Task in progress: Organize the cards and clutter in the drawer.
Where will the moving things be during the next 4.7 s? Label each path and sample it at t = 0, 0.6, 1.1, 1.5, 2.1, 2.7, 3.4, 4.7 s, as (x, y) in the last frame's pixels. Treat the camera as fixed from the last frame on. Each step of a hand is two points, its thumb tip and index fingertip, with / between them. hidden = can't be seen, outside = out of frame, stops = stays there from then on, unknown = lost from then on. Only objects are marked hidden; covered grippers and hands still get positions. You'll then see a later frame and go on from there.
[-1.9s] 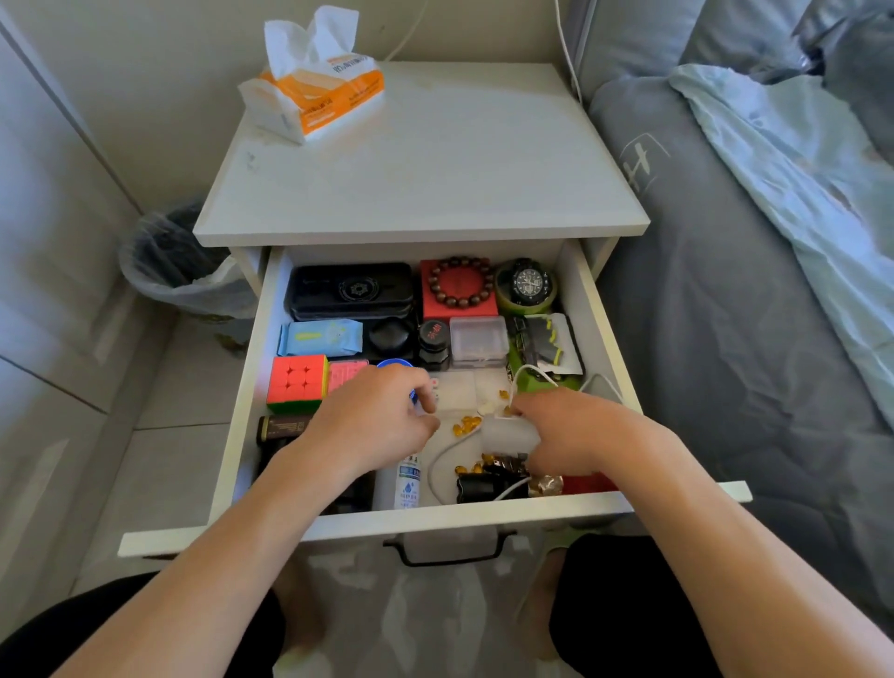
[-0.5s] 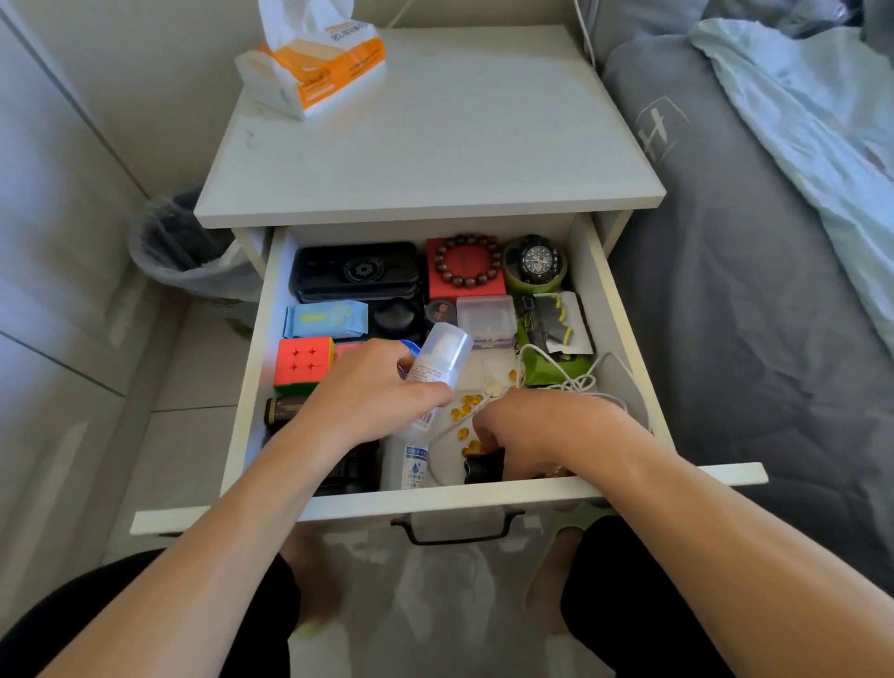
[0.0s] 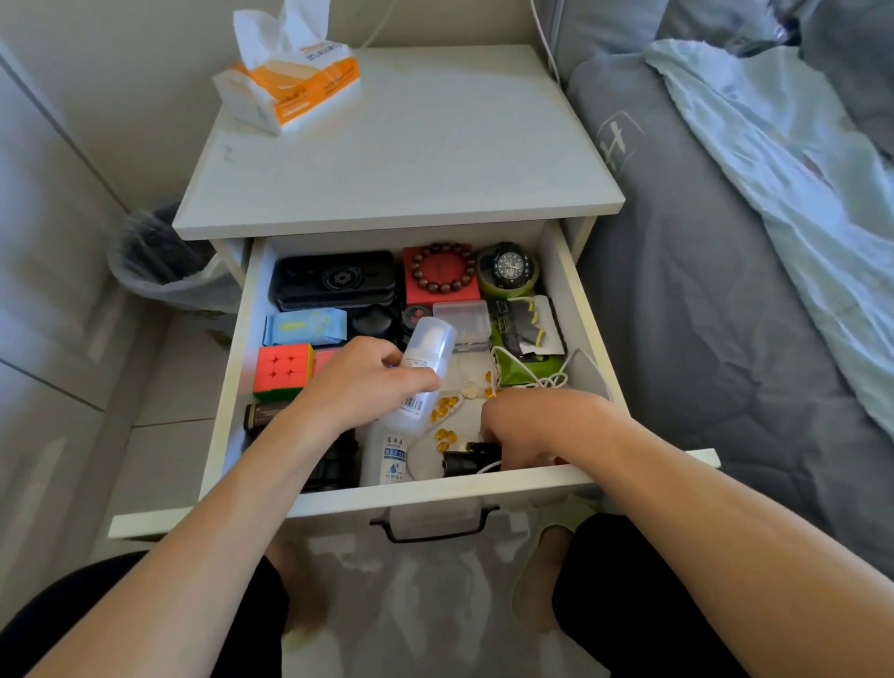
clear pump bottle with barcode: (420, 370) (422, 369) (411, 366) (422, 357) (384, 365) (369, 364) (369, 368) (386, 371)
black flashlight: (478, 459) (489, 412) (488, 396) (555, 371) (491, 432) (498, 341) stops
small gold beads: (446, 424) (446, 424) (446, 424) (446, 424) (446, 424) (439, 443) (442, 479) (425, 480)
left hand: (442, 379)/(416, 386) (446, 377)/(424, 382) (433, 370)/(419, 373) (443, 364)/(430, 367) (413, 372)/(391, 364) (393, 369)/(374, 356) (398, 374)/(379, 366) (415, 378)/(393, 367)
right hand: (504, 463)/(510, 451) (515, 442)/(507, 409) (509, 419)/(525, 411) (544, 362)/(565, 365) (481, 382)/(491, 356) (425, 458)/(408, 429) (443, 461)/(414, 424) (432, 469)/(396, 456)

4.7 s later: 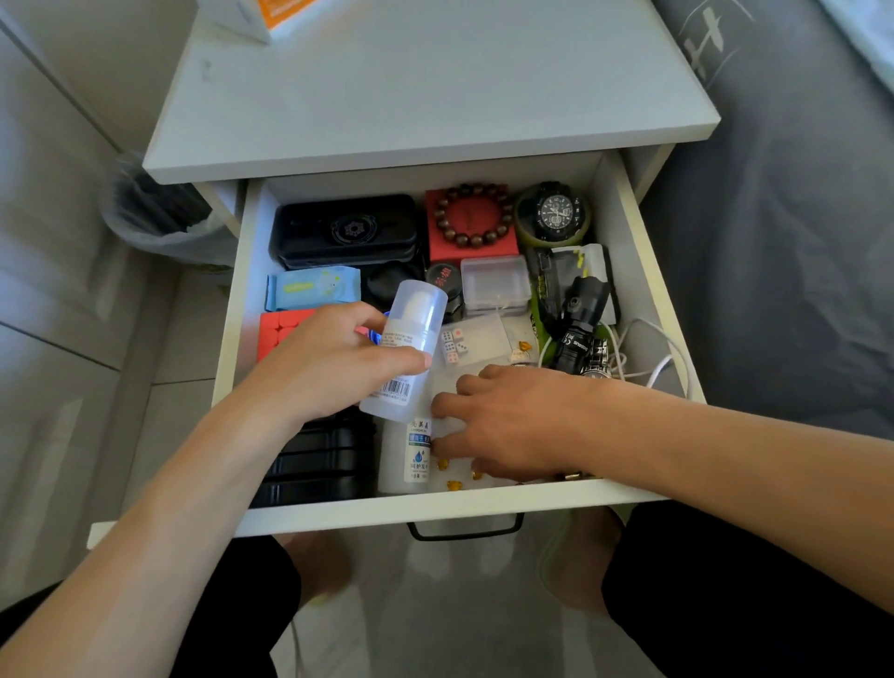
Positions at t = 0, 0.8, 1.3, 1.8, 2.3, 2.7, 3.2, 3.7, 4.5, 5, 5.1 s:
clear pump bottle with barcode: (407, 350) (412, 343) (424, 340) (427, 332) (430, 335) (425, 337) (417, 332) (407, 321) (389, 339) (469, 400) (476, 418)
small gold beads: (454, 472) (516, 436) stops
left hand: (442, 359)/(415, 342) (442, 356)/(420, 343) (459, 355)/(433, 338) (459, 346)/(436, 328) (466, 352)/(437, 331) (459, 355)/(433, 333) (451, 347)/(425, 327) (433, 335)/(415, 312) (417, 349)/(394, 331) (428, 365)/(443, 349) (428, 385)/(433, 352)
right hand: (461, 459)/(420, 441) (493, 472)/(499, 480) (522, 454)/(522, 470) (504, 429)/(502, 416) (509, 350)/(503, 320) (517, 349)/(511, 346) (522, 381)/(514, 353) (518, 407)/(514, 393) (468, 363)/(486, 337) (445, 365)/(470, 371) (441, 385)/(480, 391)

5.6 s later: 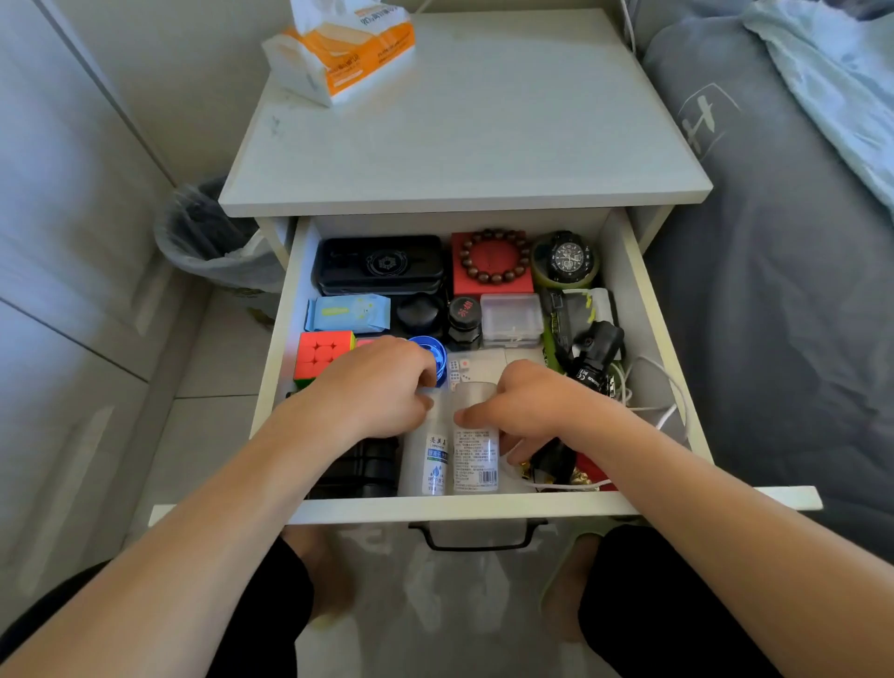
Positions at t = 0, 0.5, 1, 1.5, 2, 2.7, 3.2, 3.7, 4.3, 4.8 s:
clear pump bottle with barcode: (475, 440) (481, 441) (474, 445) (470, 444) (466, 442) stops
left hand: (426, 396)/(426, 391) (435, 395)/(430, 386) (470, 393)/(469, 389) (438, 397)/(431, 382) (437, 387)/(416, 380) (422, 436)/(434, 394) (434, 473)/(432, 400) (373, 386)/(392, 361) (393, 427)/(398, 383) (402, 430)/(406, 380)
right hand: (452, 418)/(488, 417) (454, 414)/(486, 422) (451, 429)/(480, 432) (462, 458)/(495, 446) (462, 422)/(488, 411) (459, 460)/(484, 449) (449, 461)/(484, 459) (462, 438)/(497, 434) (467, 467)/(491, 459) (470, 468)/(499, 461)

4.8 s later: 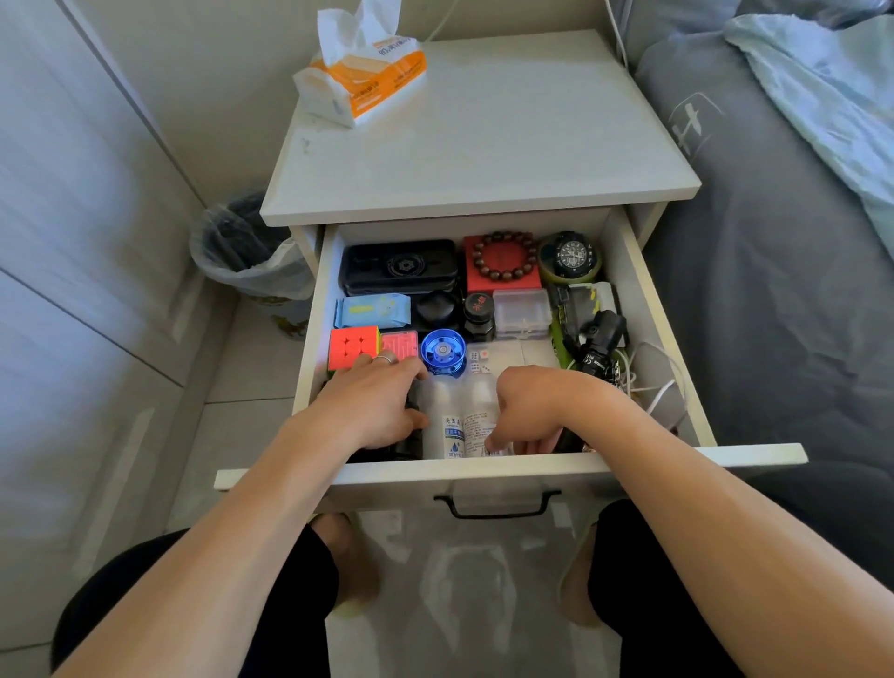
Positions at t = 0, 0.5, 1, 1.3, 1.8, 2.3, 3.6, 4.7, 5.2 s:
black flashlight: (599, 350) (599, 350) (586, 384) (582, 384) (557, 376) (563, 342) (386, 391) stops
white data cable: (640, 386) (640, 386) (640, 386) (640, 386) (640, 386) (640, 386) (640, 386) (634, 407) (600, 365)
small black strap: hidden hidden hidden hidden (580, 414) (580, 414) hidden (589, 382) (542, 354)
left hand: (426, 412)/(427, 368) (449, 393)/(442, 360) (542, 355)/(545, 350) (537, 365)/(541, 366) (544, 367)/(546, 370) (538, 343)/(536, 348) (493, 380)/(493, 342) (594, 417)/(620, 378) (540, 361)/(549, 364)
right hand: (489, 443)/(515, 436) (485, 443)/(512, 431) (614, 355)/(621, 355) (579, 355)/(602, 355) (555, 335)/(582, 343) (569, 287)/(580, 298) (566, 354)/(543, 335) (662, 379)/(640, 366) (629, 413)/(630, 400)

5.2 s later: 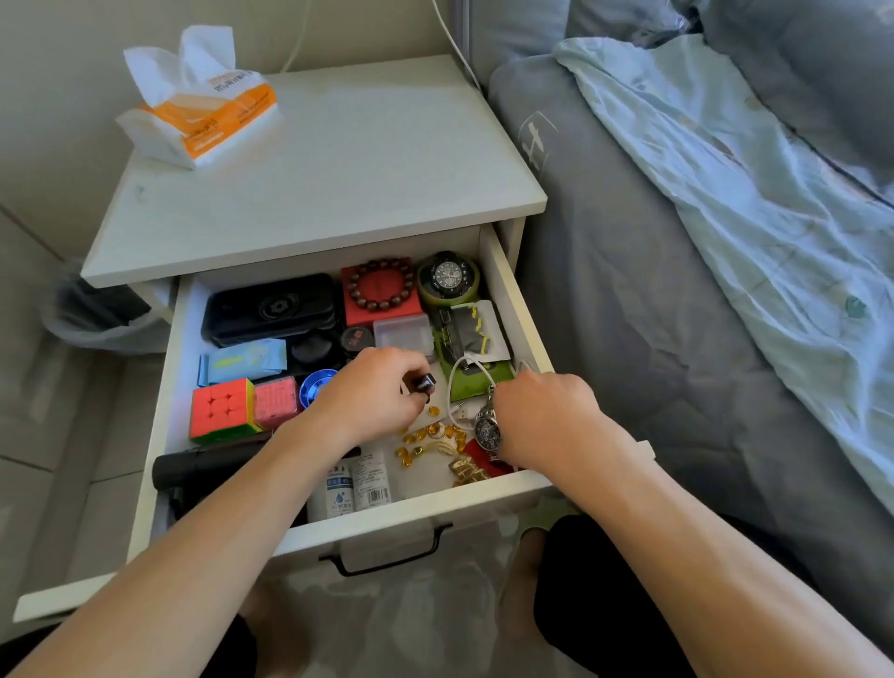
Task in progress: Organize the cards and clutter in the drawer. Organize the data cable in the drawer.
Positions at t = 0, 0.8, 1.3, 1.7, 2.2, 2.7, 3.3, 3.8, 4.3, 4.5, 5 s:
white data cable: (482, 384) (515, 412) (508, 394) (465, 378) (458, 402) (455, 406) (458, 341) (336, 317) (98, 196) (58, 139) (26, 118)
small black strap: (422, 383) (411, 399) (405, 409) stops
left hand: (419, 391)/(430, 392) (476, 426)/(506, 362) (426, 359)/(428, 378) (417, 356)/(419, 377) (399, 364)/(398, 388) (396, 390)/(398, 412) (362, 353)/(338, 315) (359, 339)/(352, 286) (82, 190)/(66, 162) (17, 133)/outside outside
right hand: (508, 431)/(511, 416) (498, 348)/(505, 374) (499, 351)/(497, 347) (495, 417)/(495, 400) (482, 423)/(493, 429) (469, 455)/(464, 432) (468, 358)/(478, 356) (354, 330)/(343, 314) (307, 274)/(319, 306) (210, 178)/(244, 216) (153, 345)/(182, 359)

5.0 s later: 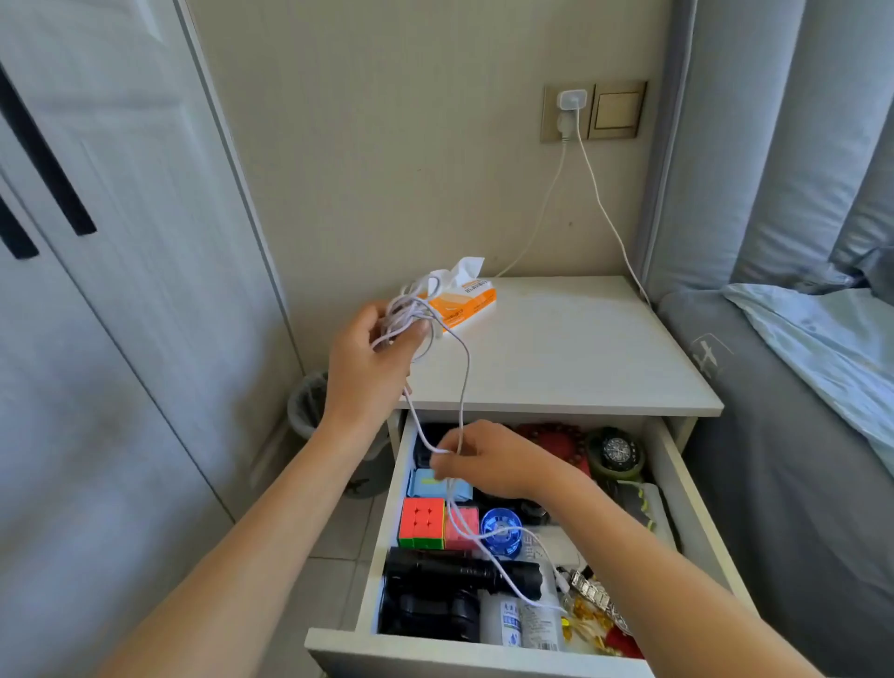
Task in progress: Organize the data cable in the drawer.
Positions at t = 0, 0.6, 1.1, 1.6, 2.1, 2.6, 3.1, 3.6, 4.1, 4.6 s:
white data cable: (412, 319) (394, 294) (448, 446) (495, 476) (448, 483) stops
silver metal wristwatch: (595, 594) (595, 594) (595, 594) (595, 594) (595, 594) (625, 590) (584, 518) (576, 497) (643, 501) (630, 485)
red drawstring pouch: (619, 642) (619, 642) (619, 642) (619, 642) (619, 642) (619, 642) (619, 642) (619, 627) (650, 606) (635, 571)
left hand: (420, 321)/(415, 319) (384, 288)/(380, 288) (443, 451)/(432, 432) (491, 474)/(497, 465) (601, 558)/(601, 548) (599, 548)/(611, 528) (597, 511)/(579, 521) (581, 494)/(575, 492) (629, 488)/(618, 490) (635, 557)/(636, 546)
right hand: (431, 460)/(438, 474) (447, 266)/(442, 279) (491, 467)/(496, 477) (550, 473)/(533, 477) (635, 591)/(624, 568) (613, 569)/(620, 567) (624, 561)/(616, 555) (648, 674)/(638, 628) (664, 589)/(652, 583) (651, 548)/(640, 536)

